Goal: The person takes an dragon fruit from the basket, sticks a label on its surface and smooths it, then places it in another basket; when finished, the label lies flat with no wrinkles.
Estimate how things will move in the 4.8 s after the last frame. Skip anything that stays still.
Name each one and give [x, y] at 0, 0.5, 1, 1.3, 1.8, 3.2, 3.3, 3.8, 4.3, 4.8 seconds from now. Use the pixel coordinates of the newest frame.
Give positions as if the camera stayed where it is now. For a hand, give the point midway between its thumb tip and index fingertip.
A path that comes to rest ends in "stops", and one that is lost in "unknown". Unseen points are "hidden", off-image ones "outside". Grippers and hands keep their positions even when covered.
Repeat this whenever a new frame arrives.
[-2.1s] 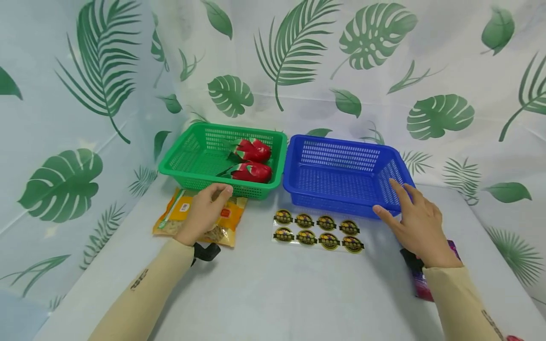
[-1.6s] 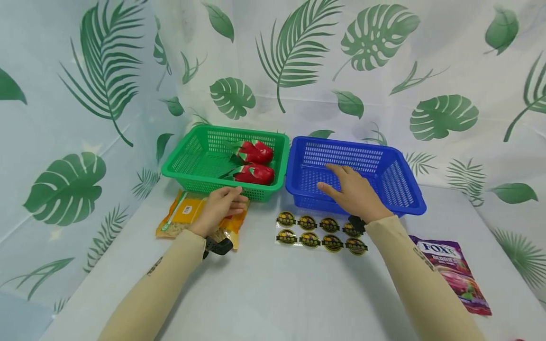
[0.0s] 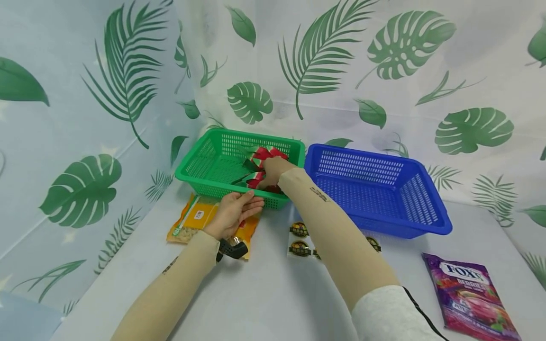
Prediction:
red dragon fruit: [267, 181] [269, 181] [271, 175] [281, 172] [311, 205] [356, 311] [354, 312] [358, 313] stops
clear sheet of gold labels: [313, 244] [313, 244] [313, 244] [313, 244] [313, 244] [313, 244] [313, 244] [313, 244] [313, 244] [363, 253]
left hand: [265, 194] [265, 193] [264, 194] [264, 194] [264, 195] [264, 192] [264, 192] [271, 196] [299, 224] [304, 229]
right hand: [270, 182] [272, 183] [276, 167] [289, 166] [324, 198] [370, 304] [367, 303] [371, 302] [383, 273] [361, 253]

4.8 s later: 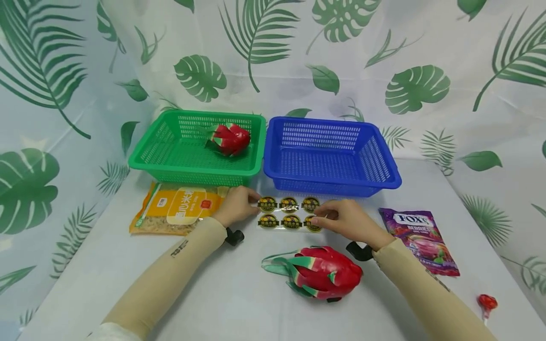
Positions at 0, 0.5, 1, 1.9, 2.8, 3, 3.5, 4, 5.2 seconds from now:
round gold and black label: [268, 204] [269, 206] [269, 207] [293, 206] [325, 237] [329, 239] [340, 252] [340, 258] [340, 267]
left hand: [270, 204] [270, 207] [270, 208] [276, 204] [325, 237] [329, 239] [336, 253] [335, 260] [334, 259]
right hand: [322, 219] [287, 204] [283, 202] [316, 209] [341, 231] [343, 235] [359, 257] [360, 266] [360, 269]

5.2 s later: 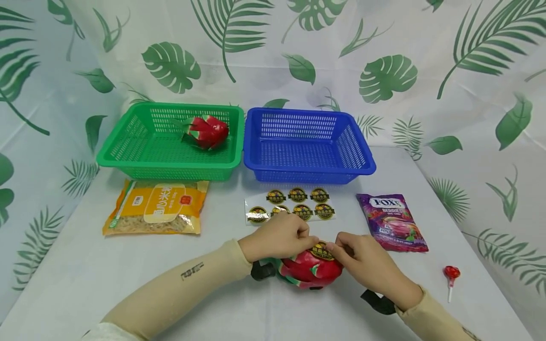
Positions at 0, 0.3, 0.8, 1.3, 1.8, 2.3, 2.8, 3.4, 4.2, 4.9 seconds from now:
red dragon fruit: [309, 265] [309, 265] [309, 265] [311, 266] [309, 266] [305, 260] [295, 201] [298, 153] [302, 144] [300, 142]
round gold and black label: [322, 252] [323, 253] [323, 254] [322, 252] [321, 251] [316, 246] [301, 186] [304, 136] [310, 133] [307, 130]
left hand: [316, 245] [318, 251] [317, 256] [322, 250] [318, 256] [313, 253] [301, 195] [307, 143] [313, 137] [310, 135]
right hand: [340, 253] [341, 257] [346, 260] [361, 246] [367, 213] [351, 178] stops

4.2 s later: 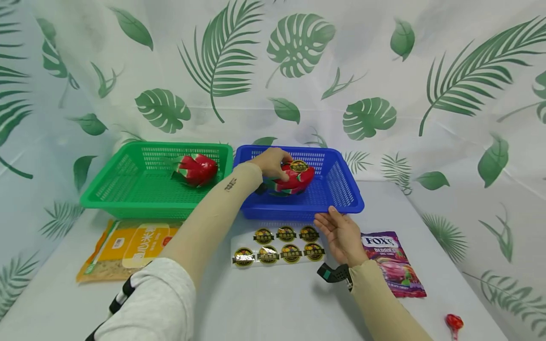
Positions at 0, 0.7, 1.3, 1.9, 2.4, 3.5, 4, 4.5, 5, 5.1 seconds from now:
left hand: [300, 170] [299, 167] [295, 165] [294, 165] [249, 217] [187, 202] stops
right hand: [338, 208] [338, 208] [338, 208] [333, 213] [331, 209] [231, 173] [209, 167] [200, 171] stops

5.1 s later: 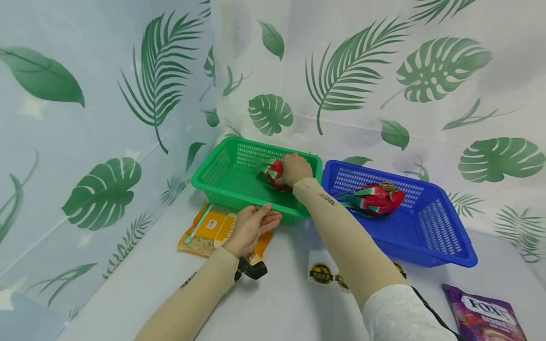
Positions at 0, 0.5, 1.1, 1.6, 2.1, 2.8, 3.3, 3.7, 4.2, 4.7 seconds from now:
red dragon fruit: [282, 173] [288, 173] [317, 187] [354, 237] [379, 296] outside outside stops
left hand: [279, 205] [280, 206] [281, 208] [281, 208] [282, 208] [282, 208] [283, 207] [289, 209] [338, 243] [343, 257]
right hand: [288, 177] [297, 175] [329, 188] [367, 238] [395, 296] outside outside [417, 337] [431, 297] [398, 277]

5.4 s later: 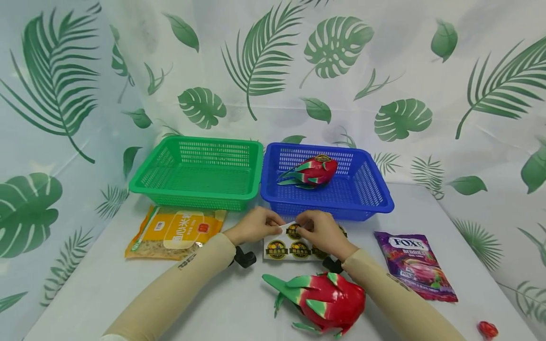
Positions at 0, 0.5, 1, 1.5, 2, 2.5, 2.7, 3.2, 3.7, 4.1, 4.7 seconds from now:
round gold and black label: [294, 230] [297, 229] [309, 231] [319, 245] [340, 264] [353, 309] [353, 311] [350, 310] stops
left hand: [292, 229] [290, 224] [300, 220] [323, 241] [338, 262] [348, 304] [347, 307] [341, 304] [341, 296] [344, 306] [347, 313]
right hand: [305, 226] [309, 224] [321, 225] [333, 235] [357, 266] [370, 304] [370, 309] [368, 309] [371, 302] [371, 311] [371, 317]

